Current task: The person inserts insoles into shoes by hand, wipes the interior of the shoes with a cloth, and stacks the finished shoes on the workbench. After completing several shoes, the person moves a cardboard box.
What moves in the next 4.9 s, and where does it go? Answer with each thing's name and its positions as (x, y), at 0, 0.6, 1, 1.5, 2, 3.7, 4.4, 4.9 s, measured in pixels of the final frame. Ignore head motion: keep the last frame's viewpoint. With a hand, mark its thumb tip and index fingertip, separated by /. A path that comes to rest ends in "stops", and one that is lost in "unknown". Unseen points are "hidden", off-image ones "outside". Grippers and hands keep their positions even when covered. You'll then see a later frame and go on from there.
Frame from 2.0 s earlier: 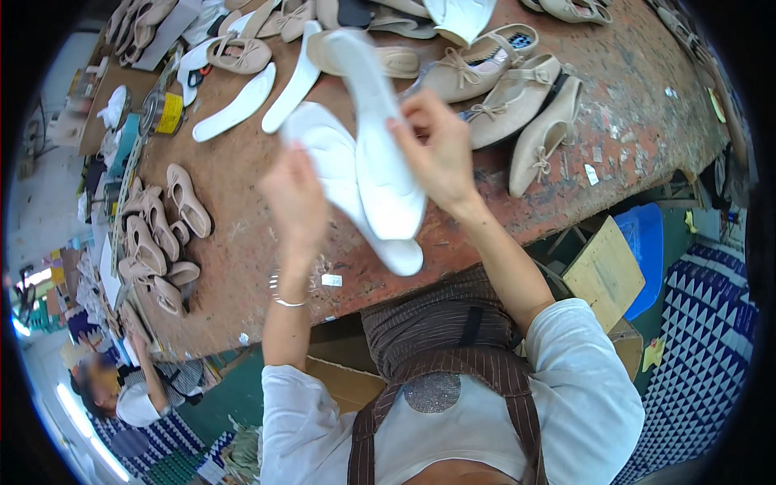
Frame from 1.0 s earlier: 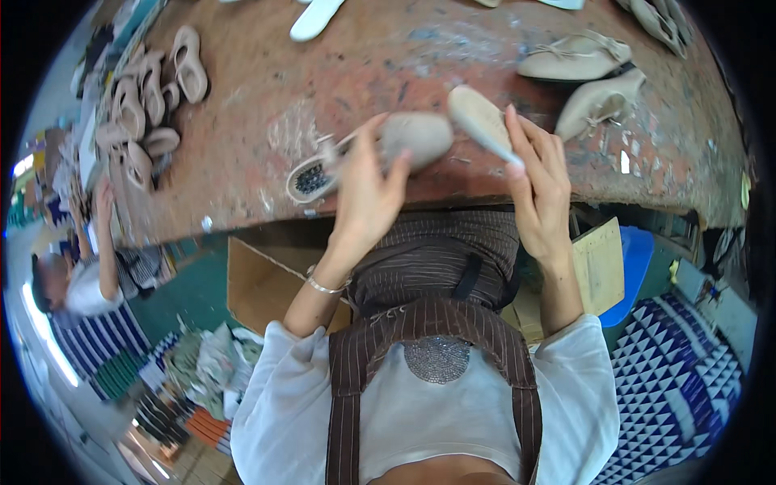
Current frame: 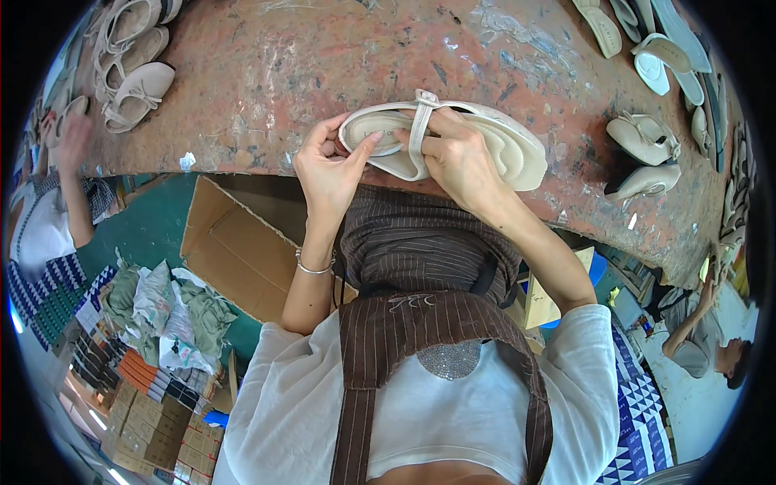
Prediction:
beige bow shoe: (430, 139) (433, 143) (433, 142) (468, 107) (466, 83) (138, 108) stops
beige and white insole: (455, 143) (450, 145) (450, 148) (475, 108) (458, 86) hidden hidden hidden
beige bow shoe: (643, 138) (643, 138) (643, 138) (643, 138) (643, 138) (662, 107) outside outside
beige and white insole: hidden hidden hidden hidden hidden (683, 226) (685, 204) (606, 248)
beige and white insole: hidden hidden hidden hidden hidden (595, 42) outside outside
beige and white insole: hidden hidden hidden hidden hidden (573, 67) (668, 131) (630, 8)
left hand: (375, 135)/(353, 119) (380, 130)/(359, 122) (353, 118)/(353, 120) (447, 180)/(435, 174) (466, 187)/(469, 158) (607, 110)/(624, 96) (620, 76)/(670, 101) (571, 42)/(565, 27)
right hand: (424, 150)/(404, 137) (421, 151)/(401, 136) (430, 170)/(417, 155) (514, 84)/(525, 53) (472, 100)/(473, 66) (677, 223)/(697, 194) (689, 233)/(689, 223) (620, 240)/(617, 201)

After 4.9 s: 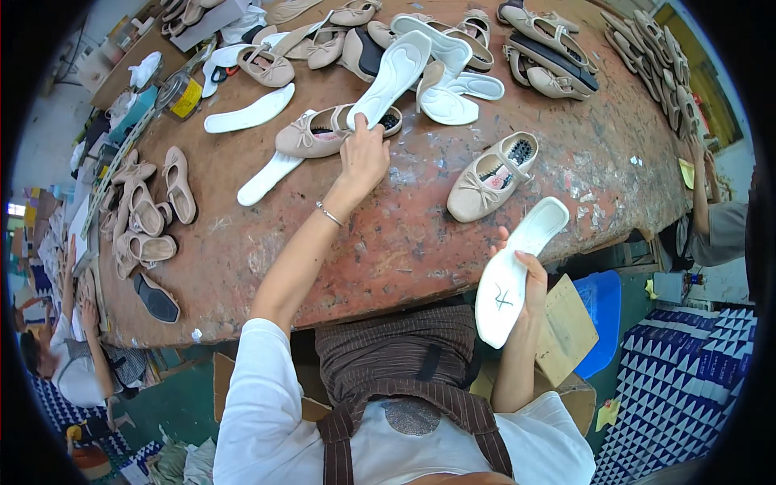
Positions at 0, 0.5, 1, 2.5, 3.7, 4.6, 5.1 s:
beige bow shoe: (330, 131) (321, 178) (345, 272) (334, 263) (349, 230) (138, 245) (138, 245)
beige and white insole: (521, 269) (494, 253) (378, 268) (346, 255) hidden hidden hidden
beige bow shoe: hidden hidden hidden hidden hidden (325, 55) (317, 270)
beige and white insole: (272, 173) (272, 173) (272, 173) (272, 173) (272, 173) (363, 137) (341, 233)
beige and white insole: (390, 80) (366, 120) stops
left hand: (389, 145)/(379, 138) (290, 197)/(291, 179) (287, 288)/(271, 276) (310, 293)/(309, 294) (381, 301)/(375, 281) (334, 58)/(329, 42) (352, 279)/(336, 261)
right hand: (523, 252)/(508, 224) (521, 212)/(485, 196) (385, 281)/(363, 272) (353, 246)/(344, 233) (362, 232)/(365, 228) (392, 189)/(382, 172) (403, 260)/(387, 233)

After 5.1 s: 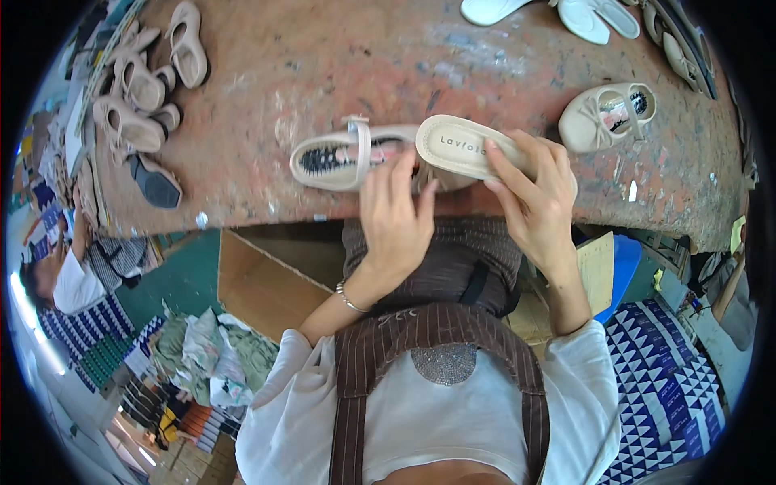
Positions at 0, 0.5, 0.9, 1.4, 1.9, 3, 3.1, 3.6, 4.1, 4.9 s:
beige bow shoe: (606, 116) (606, 116) (606, 116) (606, 116) (606, 116) (606, 116) (606, 116) (606, 116) (586, 53) outside
beige bow shoe: (376, 158) (388, 154) (395, 158) (398, 151) (402, 111) (414, 113) (415, 95) (151, 110) (174, 104) (174, 104)
beige and white insole: (491, 153) (401, 162) (410, 158) (407, 150) (407, 149) (417, 96) hidden hidden hidden hidden
beige and white insole: (491, 8) (491, 8) (491, 8) (491, 8) (491, 8) (491, 8) (491, 8) (491, 8) (491, 8) outside
left hand: (419, 179)/(405, 152) (335, 160)/(314, 143) (330, 152)/(321, 149) (329, 147)/(327, 145) (434, 219)/(420, 193) (429, 206)/(427, 178) (431, 196)/(426, 168) (185, 147)/(156, 141) (566, 115)/(607, 86) outside
right hand: (498, 178)/(492, 140) (381, 173)/(373, 162) (385, 176)/(370, 164) (407, 170)/(389, 159) (424, 166)/(413, 143) (401, 124)/(403, 99) (407, 109)/(410, 101) (619, 153)/(633, 154) (633, 23)/(633, 18) outside

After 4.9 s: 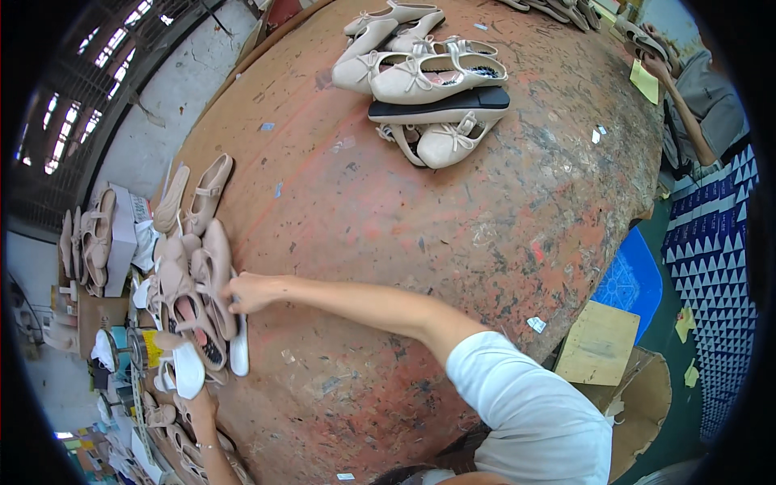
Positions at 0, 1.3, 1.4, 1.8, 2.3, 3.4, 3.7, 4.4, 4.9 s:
stack of beige bow shoes: (430, 91) (426, 103) (423, 104) (353, 224) (281, 290) stops
beige bow shoe: hidden hidden hidden (366, 27) (382, 35) hidden hidden hidden hidden
beige bow shoe: hidden (467, 15) (467, 15) (467, 15) (467, 15) (482, 19) (349, 198) hidden hidden
large cardboard box: (637, 412) (637, 412) (637, 412) (637, 412) (637, 412) (637, 412) (637, 412) (637, 412) (635, 461)
left hand: (213, 388)/(200, 369) (410, 98)/(377, 108) (395, 105)/(385, 110) (275, 254)/(281, 246) (163, 340)/(165, 330) (313, 413)/(286, 410) (317, 404)/(294, 403) (291, 351)/(266, 347) (485, 408)/(488, 396)
right hand: (239, 300)/(227, 283) (393, 12)/(398, 16) (395, 23)/(398, 28) (342, 138)/(345, 114) (399, 27)/(407, 21) (489, 39)/(493, 35) (441, 189)/(424, 163) (543, 443)/(571, 445) (578, 431)/(574, 433)

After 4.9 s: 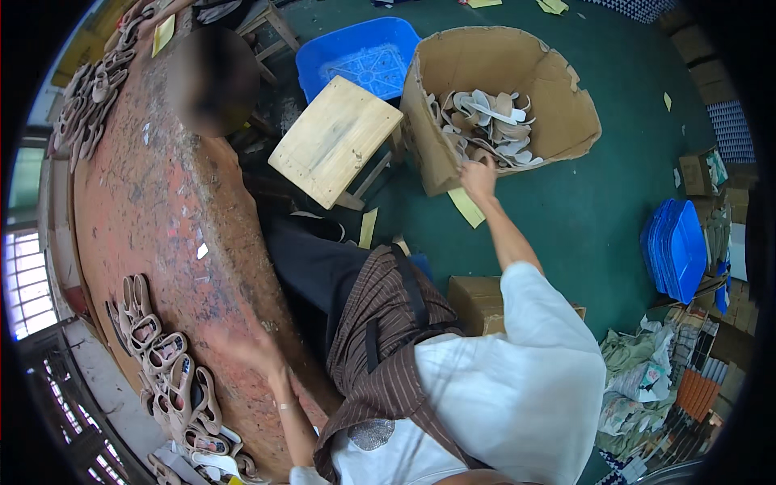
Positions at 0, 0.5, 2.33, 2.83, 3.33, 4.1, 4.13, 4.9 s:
large cardboard box: (500, 107) (526, 218) (91, 255) (40, 208) hidden (547, 175) (546, 186) hidden
left hand: (256, 322)/(221, 325) (564, 241)/(569, 216) (188, 272)/(179, 263) (96, 280)/(93, 262) (231, 441)/(217, 464) (496, 315)/(507, 304) (488, 314)/(499, 299) outside
right hand: (456, 171)/(460, 175) (620, 243)/(622, 236) unknown

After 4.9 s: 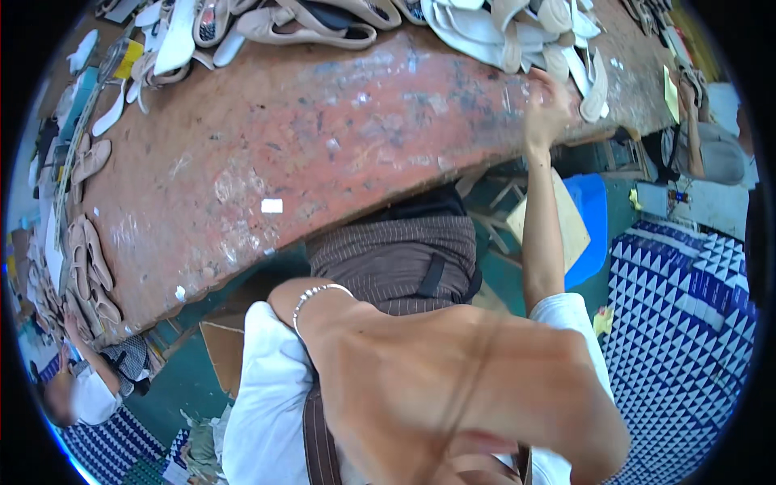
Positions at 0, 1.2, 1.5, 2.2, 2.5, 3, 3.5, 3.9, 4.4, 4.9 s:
beige bow shoe: hidden (340, 154) (333, 163) (318, 166) (313, 170) (325, 165) (341, 130) (329, 129) (335, 123) (209, 165)
beige and white insole: hidden (510, 154) (426, 114) (342, 158) (351, 160) (344, 155) (362, 168) (340, 133) hidden hidden
left hand: outside (295, 148)/(298, 125) (297, 201)/(271, 196) (306, 195)/(284, 187) (292, 187)/(288, 184) (281, 188)/(281, 189) (400, 213)/(384, 181) (391, 205)/(382, 180) (394, 204)/(387, 182) (255, 223)/(232, 207)
right hand: (533, 84)/(532, 72) (521, 126)/(503, 120) (455, 136)/(439, 115) (338, 178)/(324, 173) (342, 184)/(326, 182) (357, 178)/(349, 176) (369, 182)/(361, 167) (356, 143)/(337, 120) (350, 135)/(346, 122) (422, 15)/(414, 4)

